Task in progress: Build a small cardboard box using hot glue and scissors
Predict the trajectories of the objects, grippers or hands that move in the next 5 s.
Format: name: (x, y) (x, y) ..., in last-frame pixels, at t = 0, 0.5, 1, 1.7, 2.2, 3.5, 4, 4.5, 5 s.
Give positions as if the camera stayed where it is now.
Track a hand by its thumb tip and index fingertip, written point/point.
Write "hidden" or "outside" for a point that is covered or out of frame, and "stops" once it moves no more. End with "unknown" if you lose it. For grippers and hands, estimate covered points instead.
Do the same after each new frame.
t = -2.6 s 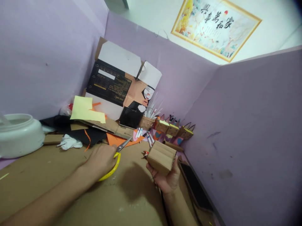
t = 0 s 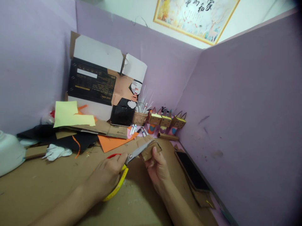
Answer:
scissors with red and yellow handles: (125, 163) hidden hidden (124, 165) (124, 165) hidden (85, 158) stops
small brown cardboard box: (150, 149) (150, 155) (147, 151) (146, 152) (146, 152) (135, 156) (129, 160) (128, 158) (130, 161)
right hand: (153, 147)/(151, 141) (165, 161)/(149, 146) (156, 153)/(150, 142) (146, 153)/(152, 141) (146, 153)/(151, 141) (131, 172)/(139, 146) (135, 168)/(136, 149) (140, 151)/(137, 146) (137, 167)/(138, 155)

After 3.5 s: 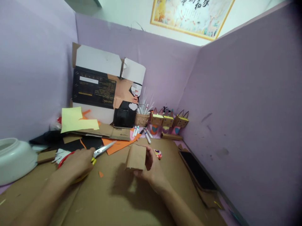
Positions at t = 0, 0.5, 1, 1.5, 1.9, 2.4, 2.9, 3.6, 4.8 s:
small brown cardboard box: (137, 158) (132, 162) (131, 160) (133, 163) (133, 164) (133, 165) (126, 169) (132, 165) (131, 173)
right hand: (134, 173)/(141, 147) (139, 169)/(138, 151) (142, 152)/(140, 148) (140, 168)/(140, 157) (144, 150)/(140, 144) (137, 154)/(133, 148) (128, 188)/(133, 146) (131, 181)/(135, 150) (122, 180)/(127, 161)

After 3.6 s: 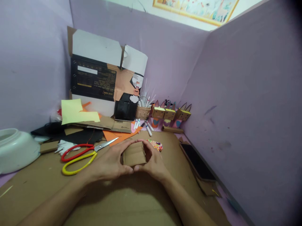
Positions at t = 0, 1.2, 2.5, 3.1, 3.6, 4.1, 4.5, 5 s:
small brown cardboard box: (134, 155) (133, 162) (136, 158) (136, 162) (134, 150) (137, 147) (136, 148) (138, 153)
left hand: (134, 169)/(140, 141) (133, 145)/(138, 153) (131, 142)/(135, 146) (135, 152)/(133, 150) (135, 151)/(128, 141) (138, 153)/(132, 141) (138, 156)/(135, 143) (140, 162)/(135, 144)
right hand: (133, 170)/(137, 141) (124, 169)/(128, 152) (136, 153)/(135, 148) (138, 152)/(137, 152) unknown

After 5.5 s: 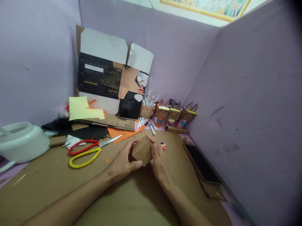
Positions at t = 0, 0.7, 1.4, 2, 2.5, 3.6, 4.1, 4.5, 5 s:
small brown cardboard box: (142, 151) (138, 152) (136, 152) (137, 151) (136, 153) (137, 156) (137, 156) (137, 160) (137, 154)
left hand: (143, 162)/(139, 140) (140, 161)/(139, 141) (118, 142)/(120, 128) (131, 139)/(134, 135) (126, 140)/(132, 142) (130, 161)/(138, 146) (135, 155)/(139, 143) unknown
right hand: (153, 144)/(147, 138) (137, 166)/(147, 135) (144, 163)/(139, 143) (143, 146)/(140, 137) (126, 170)/(145, 142) (143, 152)/(141, 146) (141, 158)/(145, 145) (138, 160)/(142, 149) (141, 154)/(140, 148)

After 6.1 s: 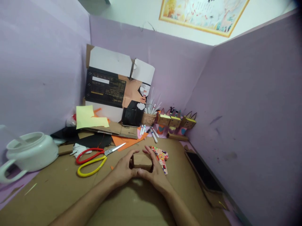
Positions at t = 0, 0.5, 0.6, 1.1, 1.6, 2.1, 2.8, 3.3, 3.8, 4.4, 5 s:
scissors with red and yellow handles: (101, 155) (101, 155) (101, 155) (101, 155) (101, 155) (101, 155) (101, 155) (103, 156) (104, 145) (121, 157) (134, 166)
small brown cardboard box: (142, 162) (142, 167) (142, 167) (142, 168) (139, 168) (142, 170) (144, 159) (158, 155) (158, 154) (162, 157) (161, 160)
left hand: (144, 170)/(141, 151) (140, 160)/(139, 152) (140, 160)/(139, 153) (142, 159)/(141, 156) (143, 161)/(139, 154) (142, 164)/(140, 158) (139, 153)/(139, 152) (97, 162)/(103, 155) (107, 151)/(106, 145) unknown
right hand: (138, 171)/(144, 148) (144, 161)/(143, 155) (144, 160)/(143, 155) (145, 159)/(144, 157) (147, 160)/(144, 155) (147, 162)/(145, 161) (147, 168)/(148, 147) (162, 157)/(161, 145) (164, 158)/(161, 152) (164, 163)/(159, 147) (164, 167)/(156, 150)

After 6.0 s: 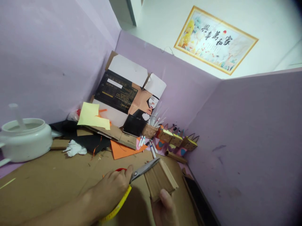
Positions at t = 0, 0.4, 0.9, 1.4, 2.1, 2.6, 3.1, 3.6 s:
scissors with red and yellow handles: (129, 181) (128, 179) (105, 157) stops
small brown cardboard box: (160, 179) (159, 175) (151, 171) (141, 171) (134, 182) (134, 182) (131, 176) (134, 194)
left hand: (116, 181)/(132, 169) (122, 185)/(132, 181) (104, 161)/(110, 153) (139, 185)/(139, 158) (136, 172)/(133, 162) (133, 170)/(131, 159) (130, 154)/(133, 156) (134, 163)/(137, 167)
right hand: (164, 190)/(156, 167) (164, 183)/(155, 165) (161, 176)/(162, 172) (143, 187)/(139, 169) (137, 181)/(139, 168) (137, 186)/(146, 165) (152, 175)/(151, 161) (144, 183)/(142, 186)

